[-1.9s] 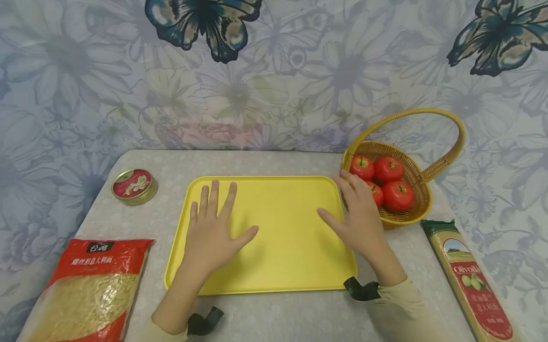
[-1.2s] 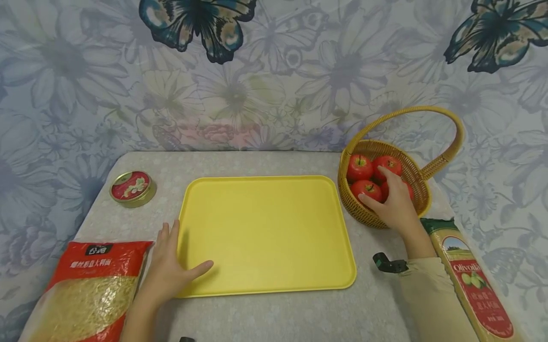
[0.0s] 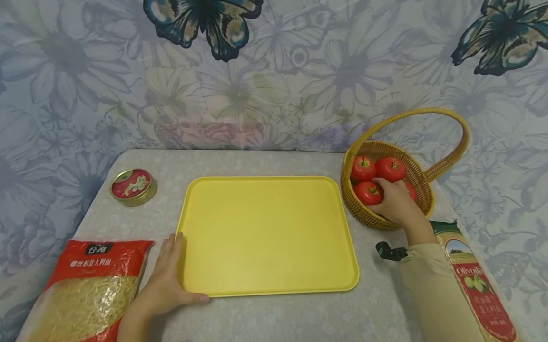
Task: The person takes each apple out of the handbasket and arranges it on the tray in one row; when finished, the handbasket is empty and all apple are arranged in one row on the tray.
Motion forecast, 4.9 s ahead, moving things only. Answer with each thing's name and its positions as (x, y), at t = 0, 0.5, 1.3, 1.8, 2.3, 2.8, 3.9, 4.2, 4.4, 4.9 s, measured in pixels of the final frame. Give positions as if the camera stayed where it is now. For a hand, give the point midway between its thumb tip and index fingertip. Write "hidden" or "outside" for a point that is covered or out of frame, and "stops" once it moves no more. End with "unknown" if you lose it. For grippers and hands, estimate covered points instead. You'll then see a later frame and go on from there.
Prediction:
red apple: (369, 194) (369, 191) (375, 184) (331, 185) (257, 188) (220, 192) (200, 195) stops
right hand: (360, 193) (359, 191) (364, 183) (321, 186) (248, 188) (211, 191) (191, 194) (190, 192) (193, 188) (237, 178)

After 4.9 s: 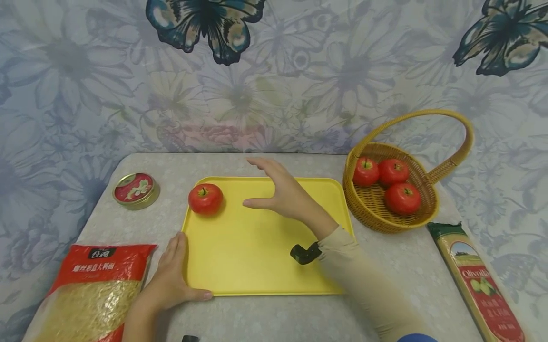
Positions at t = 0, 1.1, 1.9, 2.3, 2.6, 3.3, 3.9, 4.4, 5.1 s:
red apple: (402, 199) (402, 199) (399, 196) (396, 196) (396, 193) (359, 187) (273, 191) (248, 197) (243, 199)
right hand: (239, 180) (393, 180) (387, 189) (384, 193) (384, 189) (341, 184) (259, 190) (236, 196) (231, 198)

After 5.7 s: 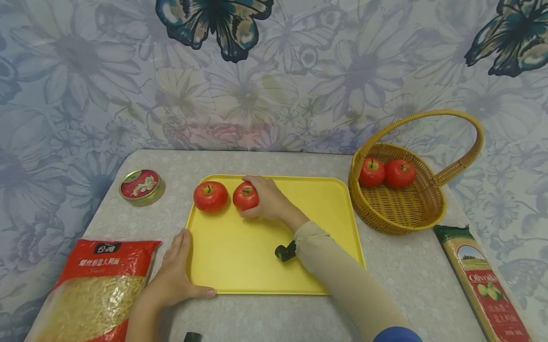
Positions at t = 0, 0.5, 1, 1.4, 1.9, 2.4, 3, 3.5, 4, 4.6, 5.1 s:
red apple: (372, 172) (372, 172) (372, 172) (372, 172) (372, 172) (372, 171) (372, 172) (371, 177) (382, 176) (367, 187) (311, 196)
right hand: (234, 196) (249, 194) (308, 191) (357, 177) (366, 164) (358, 167) (359, 172) (359, 177) (369, 176) (352, 187) (300, 196)

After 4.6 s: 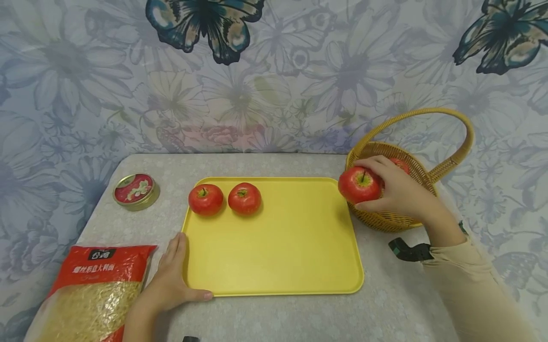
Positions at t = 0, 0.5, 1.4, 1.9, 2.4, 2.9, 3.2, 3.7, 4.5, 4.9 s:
red apple: (360, 186) (306, 197) (286, 200) stops
right hand: (346, 186) (295, 196) (275, 199) (274, 198) (274, 197) (302, 195) (341, 191) (376, 167) (379, 170) (380, 173)

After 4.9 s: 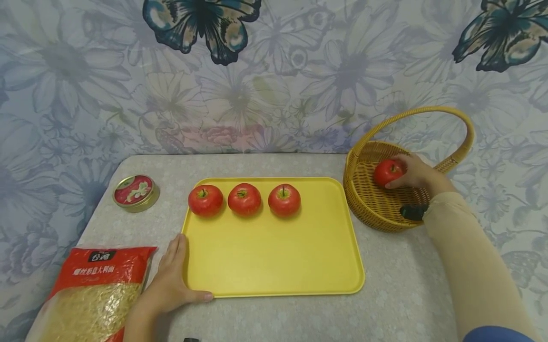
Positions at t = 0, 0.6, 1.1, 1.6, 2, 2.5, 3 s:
red apple: (389, 174) (391, 179) (396, 172) (382, 186) (341, 193) (323, 200) (319, 203)
right hand: (380, 172) (381, 178) (384, 169) (367, 185) (328, 193) (312, 199) (308, 201)

